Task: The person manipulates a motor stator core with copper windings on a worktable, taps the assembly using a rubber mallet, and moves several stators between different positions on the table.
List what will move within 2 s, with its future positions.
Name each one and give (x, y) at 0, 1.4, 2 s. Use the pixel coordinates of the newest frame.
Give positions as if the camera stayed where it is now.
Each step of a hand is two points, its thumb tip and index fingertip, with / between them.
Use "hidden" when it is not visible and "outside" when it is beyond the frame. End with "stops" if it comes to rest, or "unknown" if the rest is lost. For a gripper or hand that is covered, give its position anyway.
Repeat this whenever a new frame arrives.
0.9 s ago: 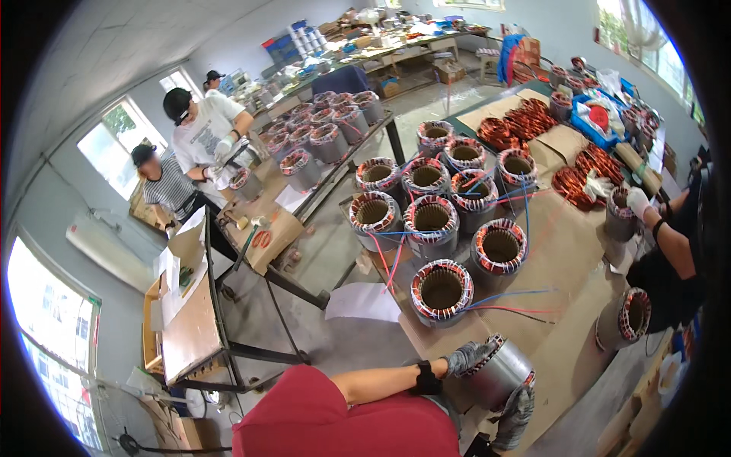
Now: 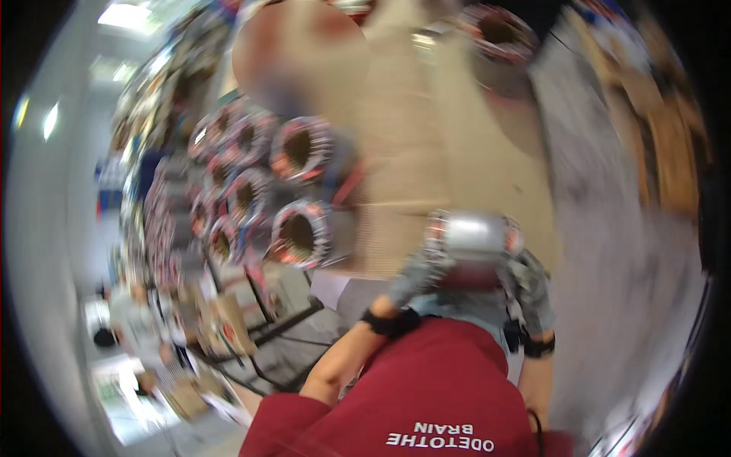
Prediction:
copper-wound motor stator: (473, 238) (458, 231) (428, 218)
left hand: (441, 268)/(445, 263) (440, 232)/(424, 200) (402, 254)/(382, 219)
right hand: (514, 266)/(512, 253) (483, 308)/(487, 306) (502, 287)/(516, 264)

